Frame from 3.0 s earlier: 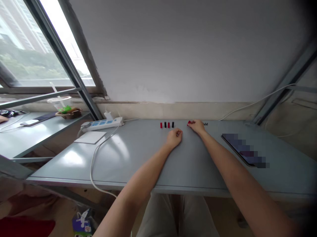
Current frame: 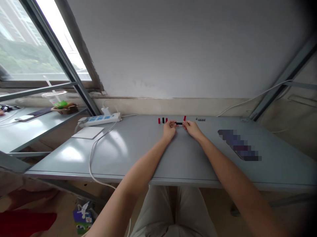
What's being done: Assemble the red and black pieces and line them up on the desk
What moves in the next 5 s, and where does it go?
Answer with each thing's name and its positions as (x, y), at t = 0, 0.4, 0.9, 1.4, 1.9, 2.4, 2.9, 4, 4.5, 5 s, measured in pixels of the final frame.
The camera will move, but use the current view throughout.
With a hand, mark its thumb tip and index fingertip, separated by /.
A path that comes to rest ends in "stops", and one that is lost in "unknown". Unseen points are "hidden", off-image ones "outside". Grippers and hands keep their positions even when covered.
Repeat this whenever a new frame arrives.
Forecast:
left hand: (175, 124)/(176, 122) (175, 124)/(176, 122) (175, 125)/(176, 123) (179, 126)/(177, 123) (179, 126)/(178, 125) (178, 127)/(178, 126) (181, 127)/(181, 126) (185, 123)/(184, 123) (178, 128)/(175, 117) (170, 126)/(166, 117)
right hand: (183, 121)/(183, 126) (183, 123)/(184, 126) (182, 128)/(182, 127) (183, 128)/(182, 127) (185, 129)/(184, 127) (190, 125)/(190, 124) (189, 123)/(189, 123) (187, 123)/(188, 123) (187, 123)/(188, 123) (186, 127)/(188, 128)

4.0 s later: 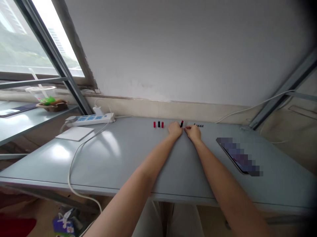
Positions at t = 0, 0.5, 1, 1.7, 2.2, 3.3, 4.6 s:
small red piece: (162, 124) (162, 124) (162, 125) (174, 129) (173, 131) (177, 130) (182, 127)
left hand: (182, 128)/(181, 128) (174, 133)/(172, 122) (166, 131)/(163, 122) (171, 129)/(172, 128) (169, 130)/(172, 129) (177, 129)/(178, 129) (176, 135)/(174, 123)
right hand: (185, 128)/(185, 128) (185, 129)/(185, 128) (183, 133)/(185, 134) (178, 128)/(179, 133) (177, 134)/(177, 134) (185, 132)/(186, 132) (185, 131)/(185, 131)

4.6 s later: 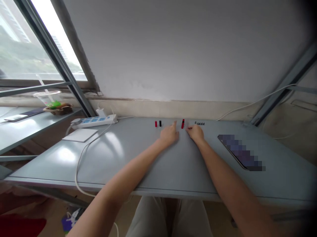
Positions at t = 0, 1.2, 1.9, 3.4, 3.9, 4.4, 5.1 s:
small black piece: (160, 124) (172, 127) (171, 128) (180, 129) (182, 127) stops
left hand: (178, 133)/(176, 122) (168, 127)/(169, 125) (167, 128)/(168, 127) (182, 132)/(180, 132) (183, 130)/(182, 130) (185, 131)/(181, 130) (156, 129)/(155, 118)
right hand: (187, 129)/(187, 129) (178, 125)/(178, 133) (177, 129)/(177, 129) (189, 131)/(190, 131) stops

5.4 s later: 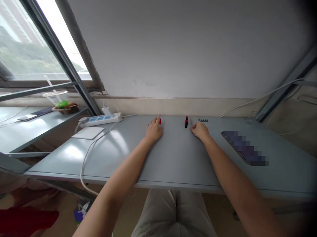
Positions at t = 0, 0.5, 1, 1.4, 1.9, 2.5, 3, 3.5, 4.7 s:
small red piece: (160, 122) (160, 123) (167, 125) (171, 126) (170, 126) (171, 126) (177, 132) (185, 126) (181, 130)
left hand: (162, 127)/(160, 115) (159, 123)/(160, 120) (164, 126)/(166, 124) (168, 126)/(169, 125) (168, 126)/(169, 125) (172, 127)/(171, 126) (178, 132)/(178, 132) (186, 129)/(185, 129) (179, 129)/(179, 128)
right hand: (191, 129)/(192, 130) (188, 128)/(190, 131) (179, 124)/(179, 128) (176, 124)/(176, 129) (176, 128)/(177, 127) (176, 130)/(176, 129) (193, 131)/(193, 131) stops

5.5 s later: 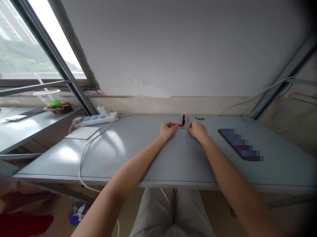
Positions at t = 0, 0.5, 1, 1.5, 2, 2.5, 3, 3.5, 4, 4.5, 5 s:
small black piece: (183, 122) (183, 122) (183, 122) (183, 122) (183, 122) (183, 122) (183, 122) (180, 125) stops
small red piece: (180, 125) (179, 126) (180, 126) (176, 123) (161, 119) stops
left hand: (178, 126)/(177, 126) (177, 125)/(175, 126) (178, 126)/(177, 126) (179, 127)/(178, 128) (162, 123)/(161, 123) (162, 123)/(161, 124) (182, 128)/(184, 118) (178, 125)/(180, 126) (174, 126)/(173, 126) stops
right hand: (190, 129)/(189, 128) (187, 129)/(186, 127) (182, 129)/(181, 126) (177, 128)/(177, 127) (192, 124)/(190, 125) (188, 127)/(191, 126) (187, 127)/(190, 126) (187, 126)/(189, 125) stops

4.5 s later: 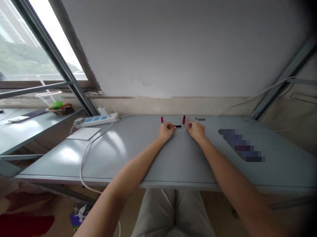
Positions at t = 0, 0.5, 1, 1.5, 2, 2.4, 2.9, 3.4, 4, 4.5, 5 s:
small red piece: (184, 121) (184, 121) (184, 121) (184, 121) (184, 121) (184, 121) (184, 121) (183, 122) (183, 122) (181, 123) (176, 125)
small black piece: (178, 126) (179, 126) (180, 127) (180, 127) (180, 124) (170, 121) (165, 120) stops
left hand: (175, 128)/(174, 127) (176, 127)/(175, 127) (177, 128)/(176, 128) (177, 129)/(176, 129) (167, 118)/(168, 120) (154, 117)/(156, 119) (154, 117)/(156, 118) (158, 116)/(160, 118) (183, 127)/(185, 117) (181, 124)/(181, 125) (173, 125)/(173, 126)
right hand: (189, 128)/(188, 126) (189, 128)/(188, 127) (184, 128)/(184, 126) (184, 128)/(182, 125) (181, 129)/(181, 127) (170, 125)/(170, 125) (166, 124)/(166, 125) (173, 126)/(172, 125) (189, 131)/(187, 127) (186, 130)/(186, 126) (185, 129)/(186, 125)

